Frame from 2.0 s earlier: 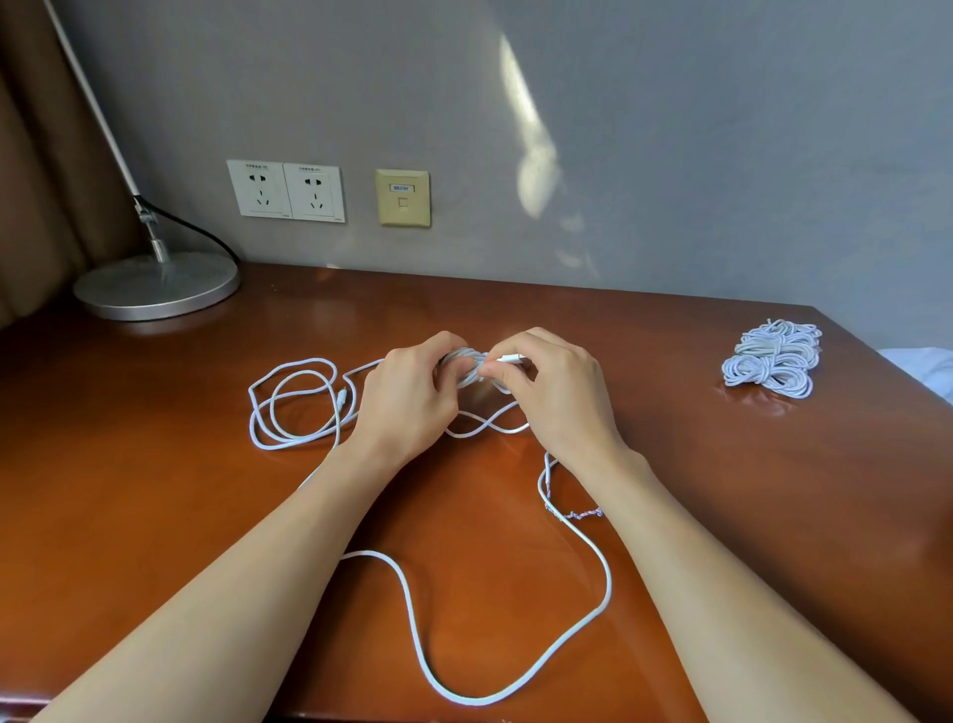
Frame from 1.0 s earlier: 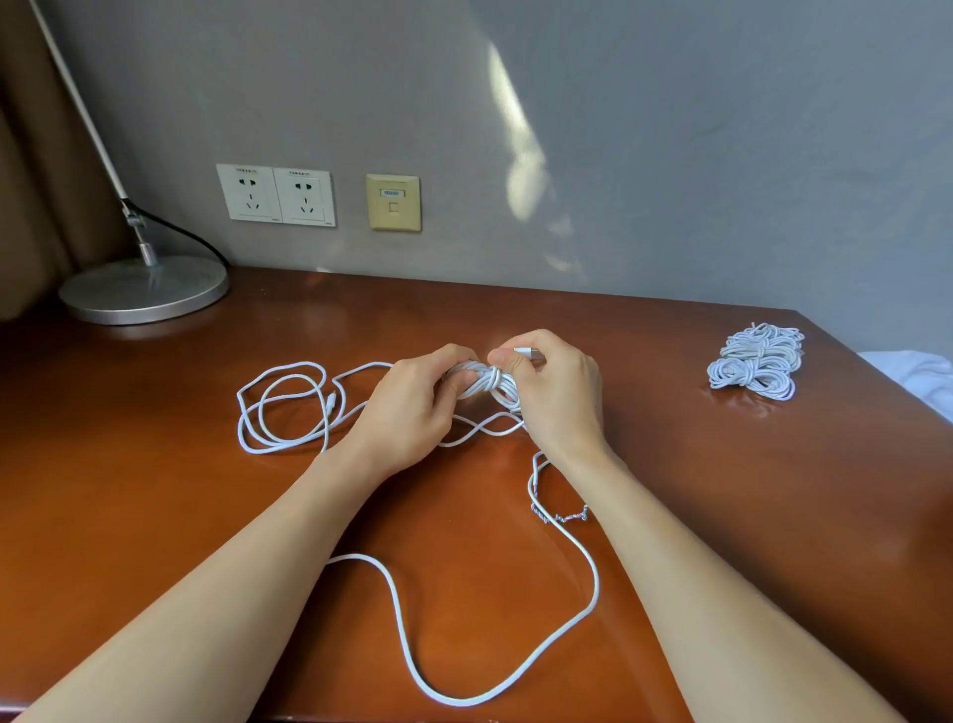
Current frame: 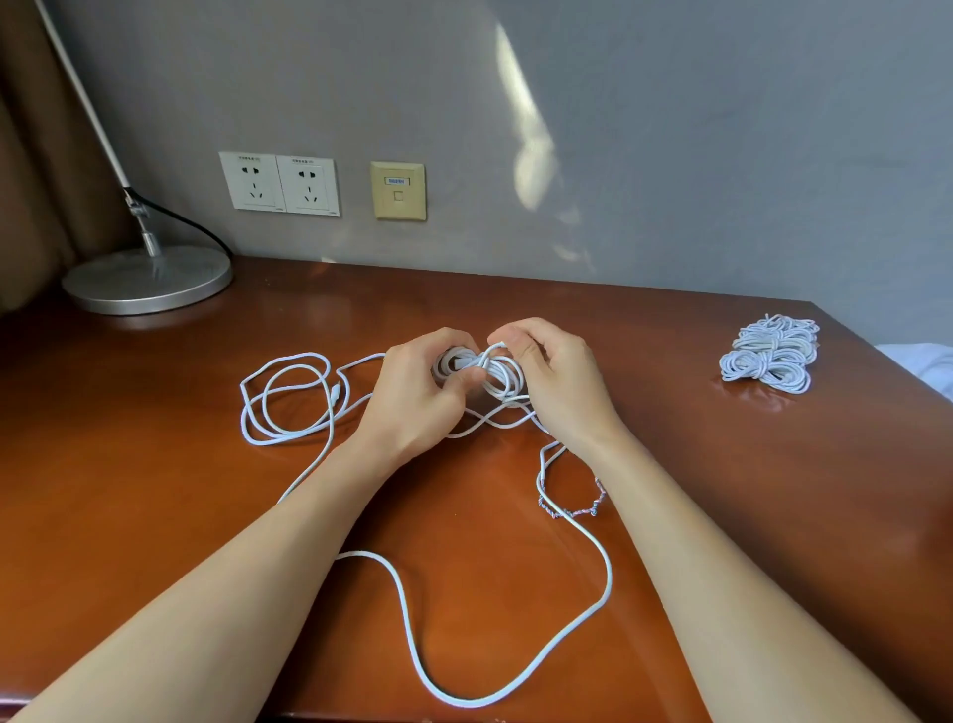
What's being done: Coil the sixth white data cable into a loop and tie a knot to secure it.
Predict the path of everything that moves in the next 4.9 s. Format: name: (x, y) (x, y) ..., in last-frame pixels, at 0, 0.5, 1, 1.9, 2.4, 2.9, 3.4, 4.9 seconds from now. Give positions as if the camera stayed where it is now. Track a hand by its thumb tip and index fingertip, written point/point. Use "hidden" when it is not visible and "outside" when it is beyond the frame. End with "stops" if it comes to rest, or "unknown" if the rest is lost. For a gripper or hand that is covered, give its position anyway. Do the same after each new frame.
white data cable: (482, 368) (476, 365) (463, 354) (465, 353) stops
left hand: (478, 364)/(478, 353) (473, 363)/(476, 352) (456, 355)/(455, 340) (471, 354)/(462, 328) (467, 346)/(479, 333) (477, 351)/(484, 331) (463, 349)/(470, 328) (475, 355)/(475, 328)
right hand: (512, 329)/(491, 337) (513, 344)/(494, 341) (488, 361)/(487, 331) (495, 362)/(486, 335) (496, 355)/(496, 322) (502, 357)/(495, 345) (499, 361)/(487, 349) (495, 360)/(507, 327)

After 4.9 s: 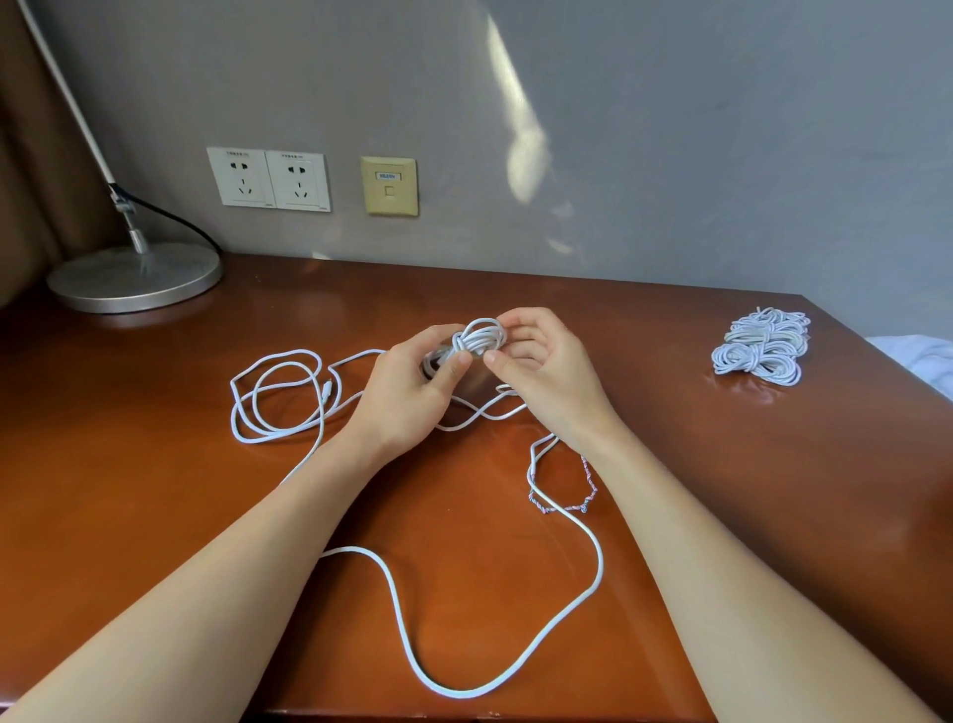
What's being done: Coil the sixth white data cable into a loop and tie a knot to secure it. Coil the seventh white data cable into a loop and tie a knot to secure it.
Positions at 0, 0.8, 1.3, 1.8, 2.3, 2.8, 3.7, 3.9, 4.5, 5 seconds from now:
white data cable: (463, 343) (468, 347) (475, 337) (552, 335) (696, 362) (759, 381) stops
left hand: (468, 350)/(467, 323) (475, 357)/(459, 350) (467, 349)/(463, 332) (546, 340)/(537, 322) (688, 369)/(678, 360) (742, 388)/(727, 381) (715, 380)/(712, 365) (688, 376)/(685, 361) (535, 376)/(535, 353) (492, 397)/(497, 370)
right hand: (487, 355)/(499, 322) (499, 352)/(507, 325) (506, 337)/(509, 312) (585, 337)/(593, 317) (732, 368)/(738, 353) (796, 386)/(803, 375) (786, 398)/(797, 371) (771, 404)/(773, 380) (628, 396)/(620, 372) (547, 387)/(537, 384)

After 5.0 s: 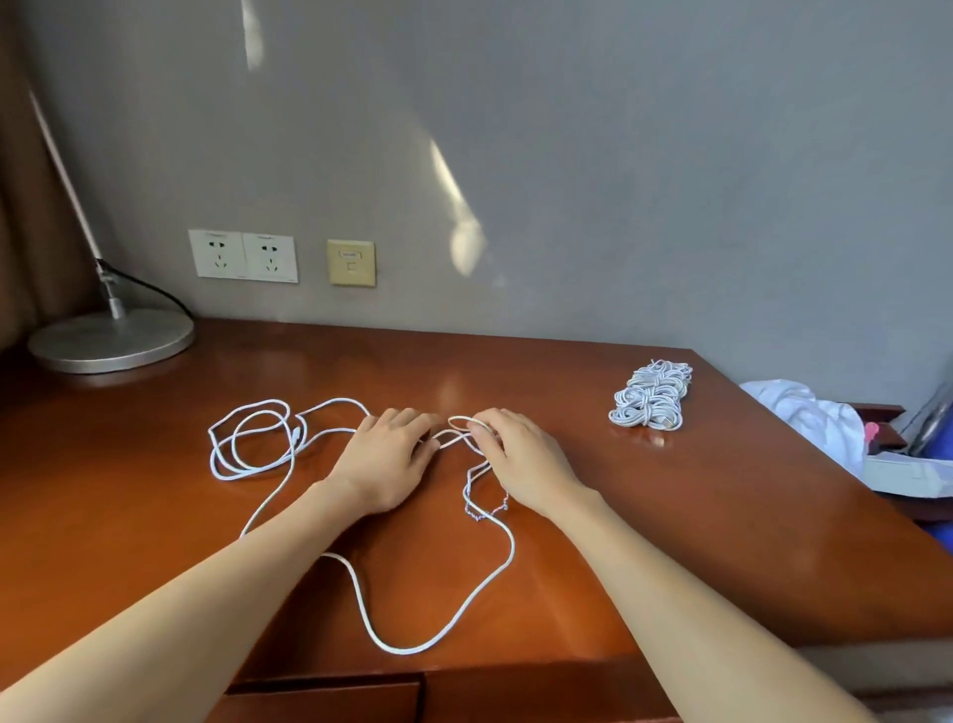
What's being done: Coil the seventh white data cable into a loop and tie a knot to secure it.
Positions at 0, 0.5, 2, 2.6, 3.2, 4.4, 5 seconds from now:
white data cable: (411, 650) (450, 607) (445, 631) (445, 627) (445, 618) (444, 657) (440, 601)
left hand: (437, 434)/(442, 413) (439, 409)/(441, 389) (429, 397)/(428, 412) (409, 370)/(420, 403) (401, 359)/(403, 383) (359, 356)/(391, 348) (370, 348)/(409, 357)
right hand: (480, 424)/(474, 423) (474, 394)/(458, 397) (480, 386)/(466, 377) (478, 389)/(482, 390) (473, 391)/(468, 389) (428, 450)/(403, 444) (439, 454)/(418, 443)

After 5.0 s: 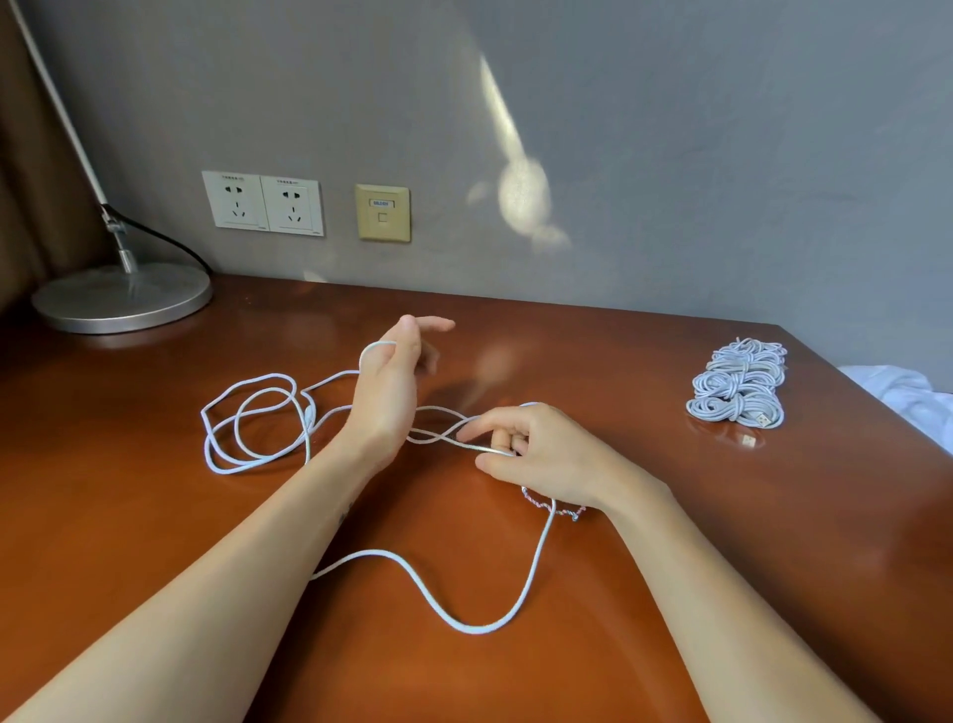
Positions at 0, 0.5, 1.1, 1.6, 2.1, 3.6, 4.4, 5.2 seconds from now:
white data cable: (479, 629) (471, 517) (463, 490) (450, 452) (458, 470) (430, 465) (404, 437) (401, 404)
left hand: (401, 316)/(449, 329) (458, 359)/(471, 375) (466, 381)/(449, 384) (436, 341)/(431, 412) (428, 343)/(446, 413) (406, 319)/(390, 280) (402, 321)/(390, 283) (369, 315)/(347, 269)
right hand: (482, 449)/(457, 435) (512, 388)/(504, 389) (515, 375)/(509, 359) (523, 375)/(506, 371) (535, 366)/(526, 393) (471, 414)/(476, 458) (460, 453)/(453, 451) (494, 412)/(470, 407)

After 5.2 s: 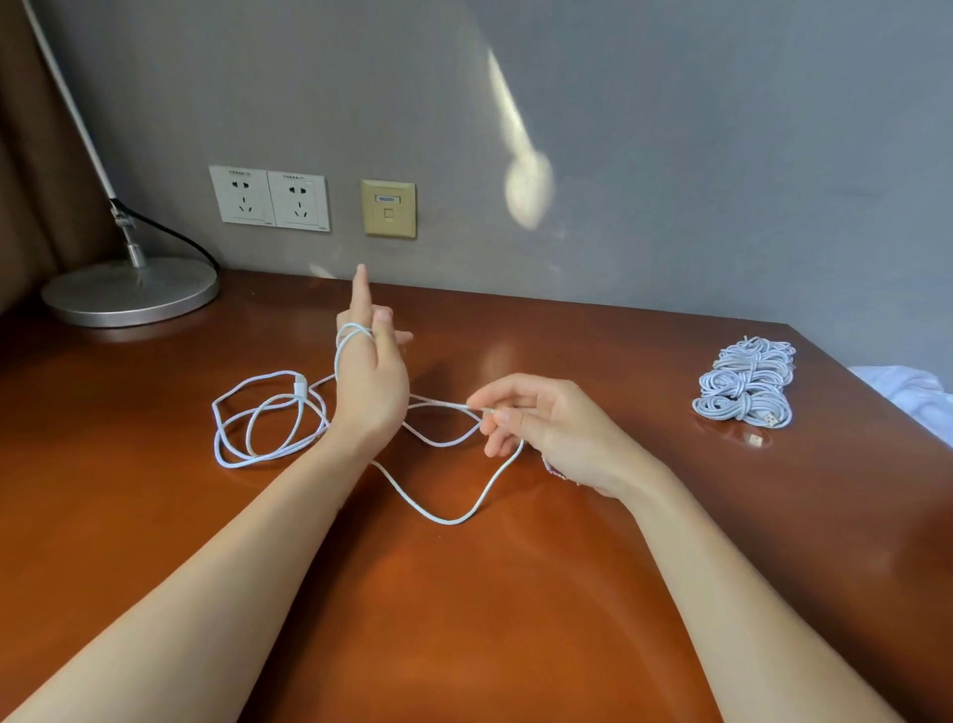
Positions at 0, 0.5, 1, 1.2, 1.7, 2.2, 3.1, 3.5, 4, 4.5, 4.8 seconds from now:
white data cable: (405, 400) (441, 392) (445, 374) (445, 377) (447, 386) (446, 367) (416, 368) (385, 364) (393, 379) (407, 357) (397, 355)
left hand: (374, 310)/(353, 264) (421, 337)/(416, 272) (472, 358)/(480, 378) (484, 386)/(464, 410) (481, 361)/(435, 419) (468, 354)/(473, 414) (421, 339)/(431, 383) (366, 333)/(414, 303) (377, 330)/(377, 314) (439, 341)/(438, 292) (431, 345)/(429, 298)
right hand: (499, 408)/(474, 403) (522, 373)/(507, 349) (544, 356)/(546, 348) (539, 348)/(544, 379) (539, 353)/(532, 356) (545, 343)/(534, 340) (554, 353)/(547, 343) (501, 397)/(491, 393) (483, 414)/(469, 400) (510, 378)/(507, 360) (518, 371)/(509, 363)

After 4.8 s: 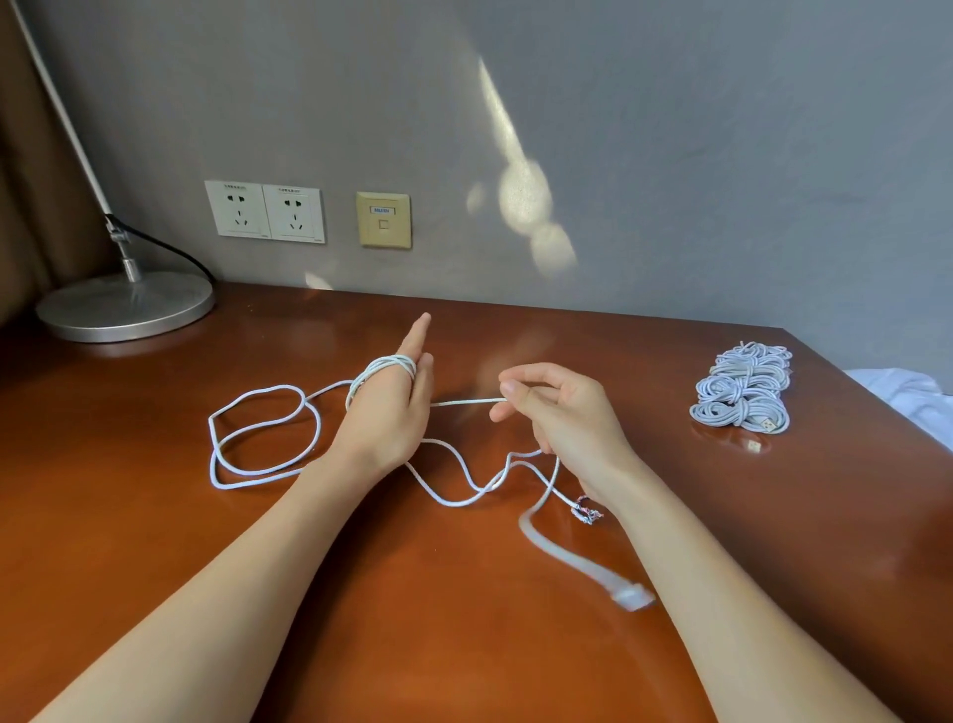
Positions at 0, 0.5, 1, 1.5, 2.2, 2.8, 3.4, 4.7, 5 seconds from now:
white data cable: (392, 367) (413, 377) (418, 379) (408, 387) (388, 378) (388, 367) (405, 380) (457, 425) (456, 429)
left hand: (426, 356)/(423, 308) (469, 398)/(463, 362) (460, 366)/(473, 429) (421, 358)/(428, 409) (373, 345)/(423, 327) (417, 353)/(402, 314) (449, 367)/(431, 380) (454, 348)/(482, 482) (457, 353)/(485, 487)
right hand: (512, 381)/(504, 373) (519, 376)/(519, 361) (526, 370)/(513, 369) (504, 392)/(492, 403) (476, 443)/(468, 437) (492, 412)/(465, 396) (503, 391)/(493, 362) (477, 403)/(458, 385) (476, 404)/(455, 388)

